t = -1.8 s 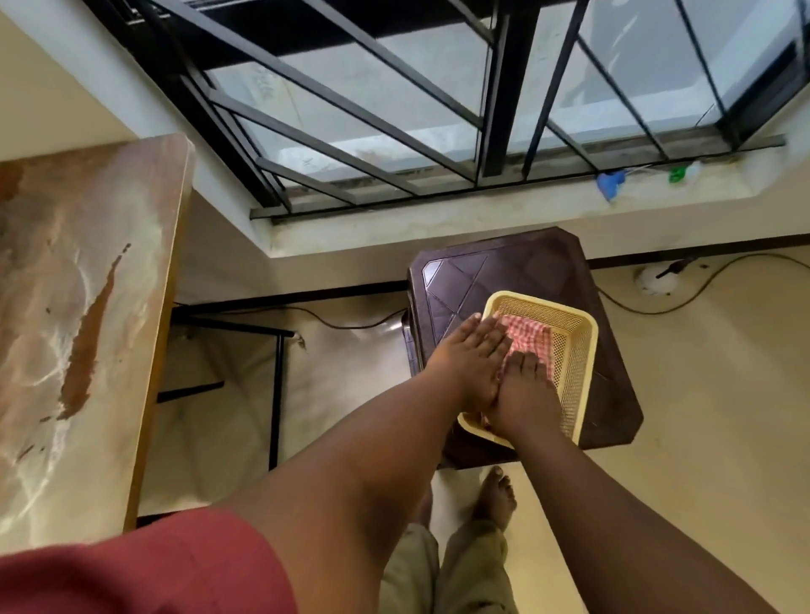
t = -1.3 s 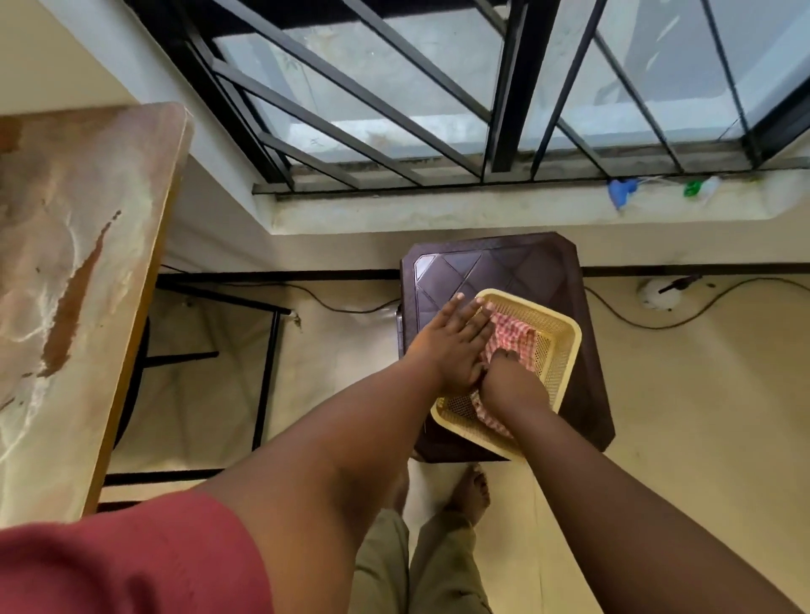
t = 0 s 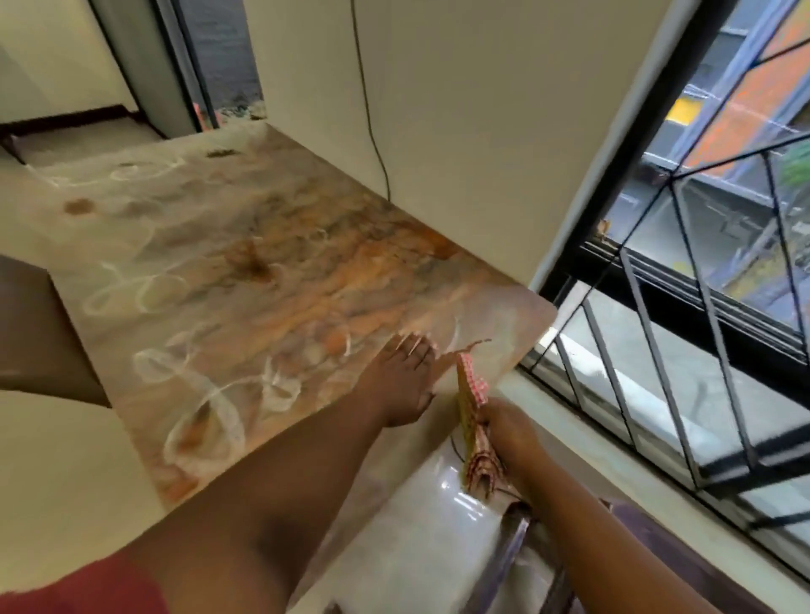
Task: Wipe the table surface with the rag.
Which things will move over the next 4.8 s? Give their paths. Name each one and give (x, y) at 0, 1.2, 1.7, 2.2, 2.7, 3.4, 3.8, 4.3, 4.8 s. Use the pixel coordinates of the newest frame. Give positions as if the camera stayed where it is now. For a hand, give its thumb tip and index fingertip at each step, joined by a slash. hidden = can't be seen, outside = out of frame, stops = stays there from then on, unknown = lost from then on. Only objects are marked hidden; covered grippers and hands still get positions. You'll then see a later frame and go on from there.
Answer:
red and white checkered rag: (476, 424) (286, 493) (313, 499) (318, 522) (284, 567) (348, 503) (338, 491) (394, 412) (406, 430)
left hand: (436, 384)/(436, 340) (184, 513)/(189, 454) (170, 470)/(182, 416) (237, 438)/(255, 393) (267, 432)/(276, 391) (285, 434)/(292, 391) (298, 419)/(301, 379) (352, 390)/(351, 359) (345, 376)/(330, 355)
right hand: (481, 407)/(468, 413) (243, 534)/(252, 483) (298, 529)/(293, 504) (299, 548)/(302, 540) (267, 606)/(271, 593) (329, 523)/(336, 520) (313, 529)/(312, 517) (372, 468)/(361, 459) (352, 448)/(349, 408)

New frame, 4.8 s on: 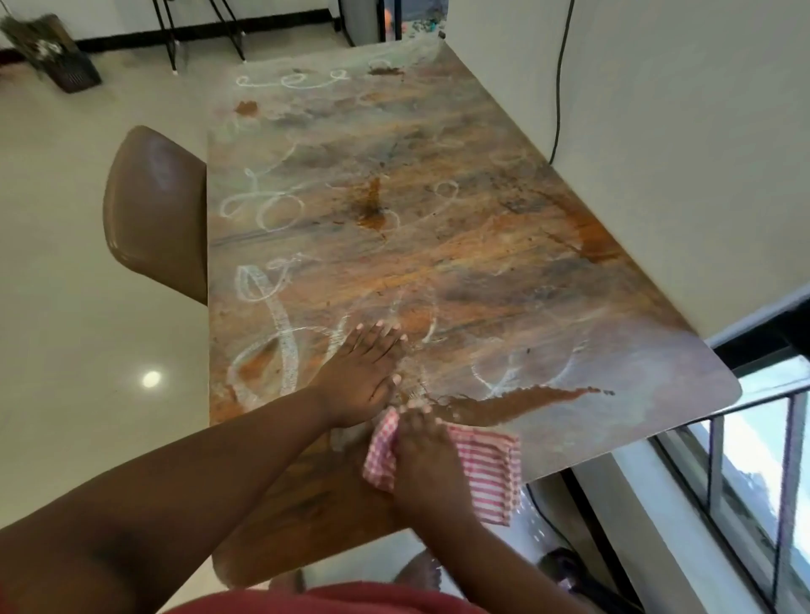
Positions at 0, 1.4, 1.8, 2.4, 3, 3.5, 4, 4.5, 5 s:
red and white checkered rag: (449, 463) (575, 440) (584, 432) (696, 409) (629, 414) (541, 443) (462, 471) (657, 396) (677, 357)
left hand: (405, 372)/(402, 337) (451, 361)/(458, 319) (519, 334)/(515, 299) (564, 318)/(556, 282) (568, 319)/(563, 283) (519, 325)/(510, 289) (479, 353)/(476, 308) (539, 364)/(534, 315) (605, 328)/(588, 289)
right hand: (383, 454)/(400, 404) (538, 447)/(528, 440) (553, 463)/(536, 450) (658, 417)/(637, 408) (602, 450)/(582, 442) (535, 508)/(508, 498) (439, 548)/(415, 525) (613, 393)/(601, 375) (633, 363)/(621, 356)

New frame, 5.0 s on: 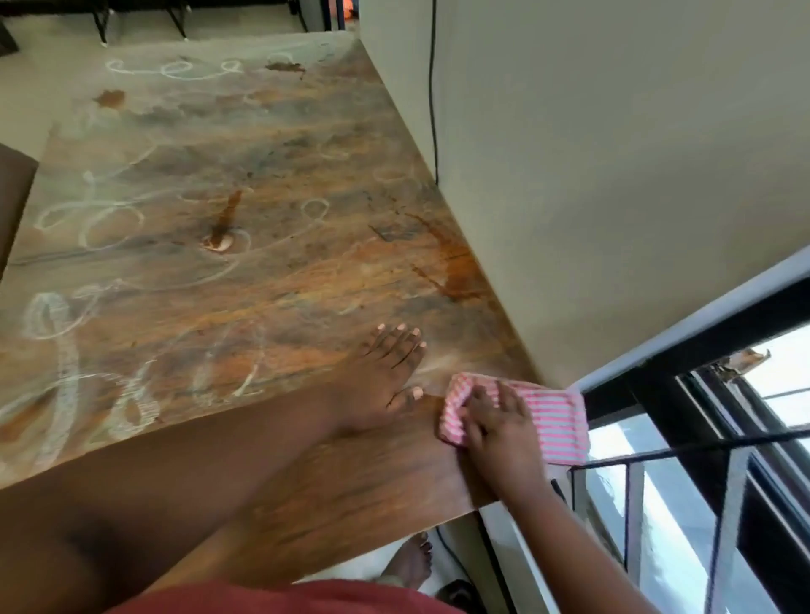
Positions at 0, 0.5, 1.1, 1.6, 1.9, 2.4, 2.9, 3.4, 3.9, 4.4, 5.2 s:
red and white checkered rag: (516, 417) (507, 391) (532, 393) (505, 374) (447, 366) (365, 401) (296, 414) (247, 441) (188, 463) (112, 468) (97, 426)
left hand: (423, 390)/(428, 337) (446, 365)/(445, 315) (433, 363)/(431, 311) (392, 371)/(382, 320) (354, 377)/(349, 323) (268, 394)/(284, 336) (197, 380)/(227, 326) (158, 385)/(163, 324) (114, 437)/(101, 377) (7, 458)/(23, 389) outside
right hand: (471, 422)/(465, 411) (468, 386)/(462, 380) (499, 399)/(498, 376) (480, 384)/(464, 355) (409, 392)/(403, 379) (315, 431)/(318, 406) (246, 440)/(246, 412) (201, 516)/(204, 499) (162, 550)/(160, 539) (49, 540)/(61, 495) (41, 476)/(62, 436)

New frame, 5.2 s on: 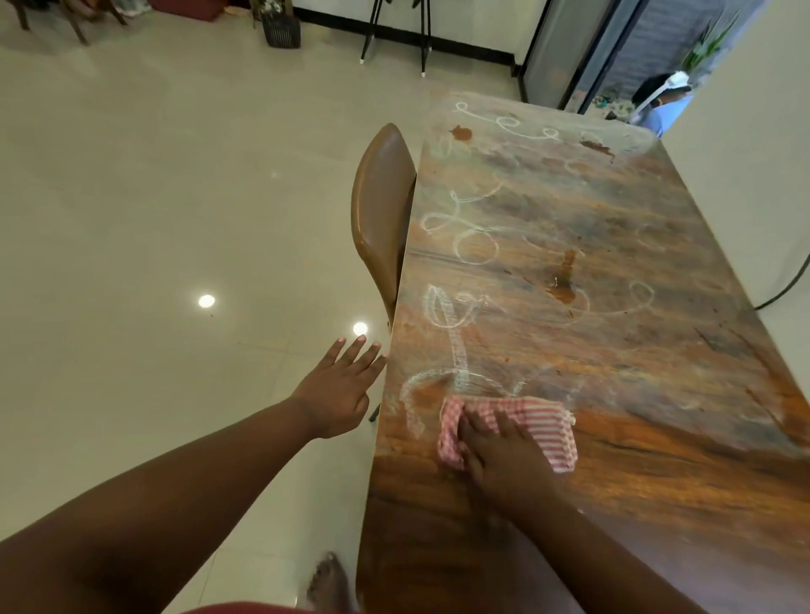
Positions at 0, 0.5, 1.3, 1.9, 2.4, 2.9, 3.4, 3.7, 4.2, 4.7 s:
red and white checkered rag: (508, 429) (522, 445) (560, 545) (497, 447) (472, 385) (471, 383) (588, 410) (626, 385) (716, 404) (796, 433)
left hand: (368, 388)/(384, 348) (373, 385)/(385, 349) (400, 388)/(402, 349) (392, 374)/(399, 342) (407, 358)/(390, 321) (413, 402)/(416, 357) (534, 376)/(518, 331) (553, 387)/(538, 340) (606, 387)/(597, 342) (663, 378)/(638, 334)
right hand: (462, 452)/(457, 419) (481, 458)/(470, 429) (513, 551)/(502, 526) (454, 471)/(445, 449) (431, 410)/(419, 376) (450, 425)/(424, 413) (569, 449)/(539, 429) (586, 383)/(575, 354) (669, 387)/(664, 360) (756, 403)/(753, 387)

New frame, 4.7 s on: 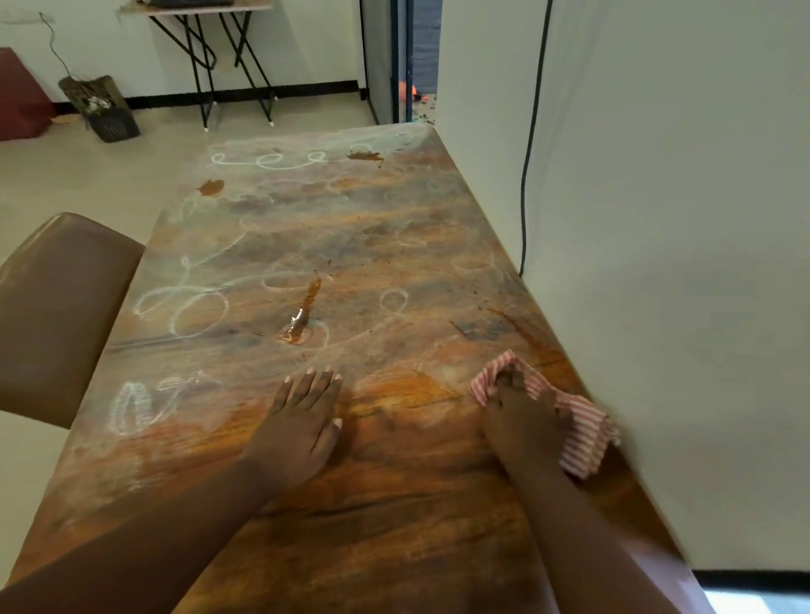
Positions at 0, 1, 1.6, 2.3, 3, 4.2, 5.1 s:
red and white checkered rag: (544, 410) (508, 374) (525, 352) (500, 309) (455, 380) (333, 368) (164, 468)
left hand: (341, 418)/(334, 366) (350, 397)/(342, 351) (338, 407)/(332, 362) (330, 401)/(320, 356) (300, 401)/(289, 357) (100, 381)/(127, 339) (43, 388)/(73, 344)
right hand: (496, 392)/(503, 370) (462, 380)/(465, 346) (492, 345)/(494, 322) (449, 305)/(466, 286) (421, 388)/(413, 363) (286, 364)/(300, 339) (125, 474)/(137, 433)

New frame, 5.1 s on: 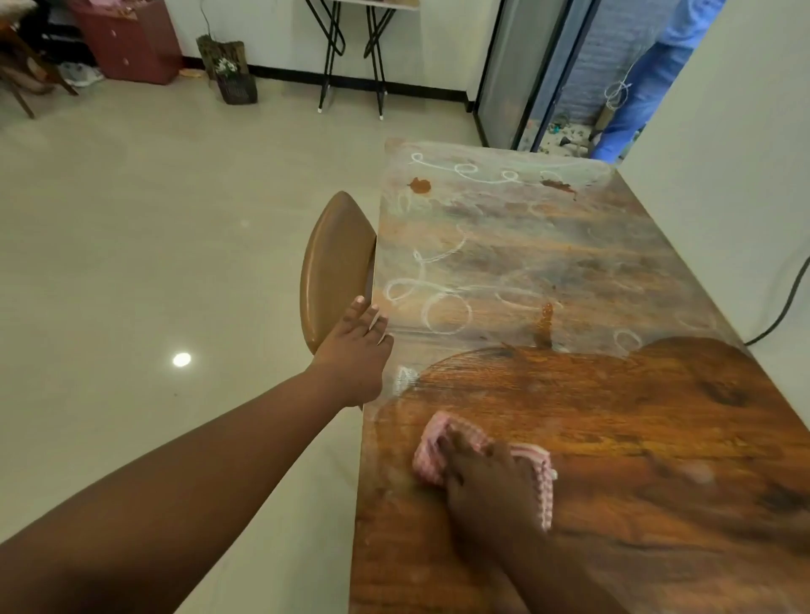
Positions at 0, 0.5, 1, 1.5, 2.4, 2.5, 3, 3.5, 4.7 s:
red and white checkered rag: (487, 465) (460, 498) (421, 438) (416, 381) (436, 329) (416, 335) (434, 337) (511, 344) (734, 359)
left hand: (378, 363)/(390, 326) (369, 382)/(386, 336) (375, 302)/(396, 270) (400, 297)/(426, 274) (451, 272)/(479, 260) (455, 275)/(484, 265) (487, 294)/(514, 283) (521, 281)/(535, 260) (603, 278)/(613, 257)
right hand: (452, 462)/(444, 423) (414, 492)/(409, 449) (369, 428)/(386, 404) (360, 383)/(372, 373) (410, 305)/(428, 302) (373, 329)/(386, 317) (392, 330)/(409, 318) (474, 330)/(479, 320) (707, 332)/(719, 331)

